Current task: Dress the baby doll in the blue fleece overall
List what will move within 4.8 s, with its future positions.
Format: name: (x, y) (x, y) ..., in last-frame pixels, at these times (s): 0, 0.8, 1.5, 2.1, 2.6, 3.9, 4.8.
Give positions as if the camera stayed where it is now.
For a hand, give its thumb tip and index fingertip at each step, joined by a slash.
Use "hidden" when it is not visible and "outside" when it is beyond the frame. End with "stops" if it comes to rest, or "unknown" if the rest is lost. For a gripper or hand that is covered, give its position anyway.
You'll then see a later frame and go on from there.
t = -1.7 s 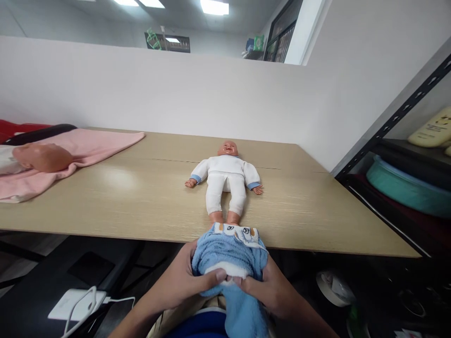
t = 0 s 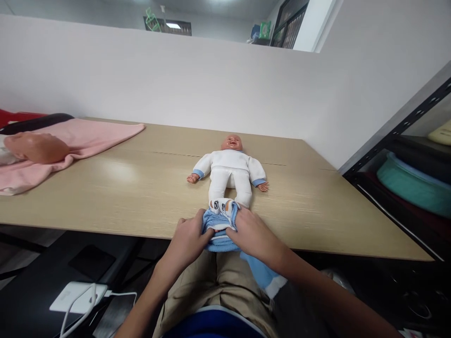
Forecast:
blue fleece overall: (223, 229) (228, 205) (229, 195) (232, 193) (235, 191) (235, 190) (241, 186)
left hand: (210, 225)/(208, 222) (213, 202)/(214, 194) (212, 194)/(212, 186) (214, 194)/(218, 191) (216, 181)/(212, 189) (245, 172)/(242, 180) (225, 186)/(233, 188)
right hand: (228, 225)/(224, 220) (230, 202)/(221, 194) (228, 197)/(221, 189) (232, 195)/(225, 186) (237, 195)/(229, 185) (247, 191)/(246, 196) (258, 175)/(250, 182)

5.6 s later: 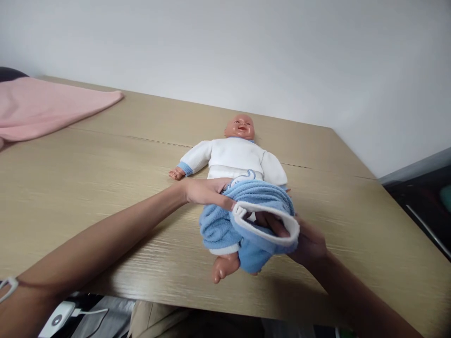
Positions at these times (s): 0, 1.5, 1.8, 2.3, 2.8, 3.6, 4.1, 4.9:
blue fleece overall: (245, 222) (254, 258) (257, 253) (256, 247) (252, 248) (248, 226) (247, 223) (234, 197)
left hand: (242, 223)/(241, 212) (237, 255)/(256, 226) (241, 247)/(261, 222) (250, 247)/(255, 219) (259, 243)/(261, 218) (254, 238)/(258, 231) (250, 227)/(232, 210) (215, 170)/(210, 173)

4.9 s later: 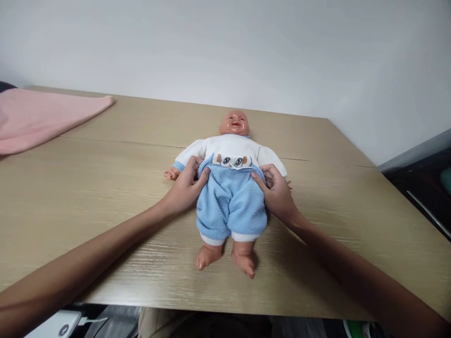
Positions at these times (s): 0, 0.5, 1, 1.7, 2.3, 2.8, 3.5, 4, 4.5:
blue fleece overall: (231, 195) (230, 182) (229, 185) (233, 179) (233, 184) (235, 188) (230, 187) (229, 184) (231, 188)
left hand: (210, 169)/(205, 172) (213, 152)/(210, 158) (206, 159)/(207, 162) (218, 142)/(212, 149) (206, 151)/(205, 158) (203, 149)/(201, 157) (197, 147)/(196, 150) (198, 157)/(198, 153) (190, 141)/(190, 148)
right hand: (253, 173)/(257, 176) (249, 157)/(252, 162) (256, 165)/(254, 162) (253, 150)/(252, 153) (262, 162)/(259, 166) (267, 164)/(267, 165) (189, 153)/(184, 154) (212, 138)/(201, 125) (209, 139)/(212, 149)

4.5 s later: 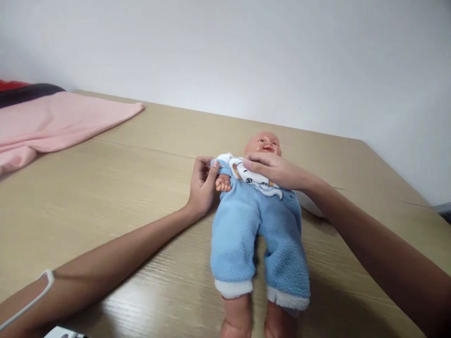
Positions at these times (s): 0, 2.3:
left hand: (217, 161)/(214, 167) (229, 177)/(232, 169)
right hand: (239, 163)/(239, 171) (266, 171)/(271, 171)

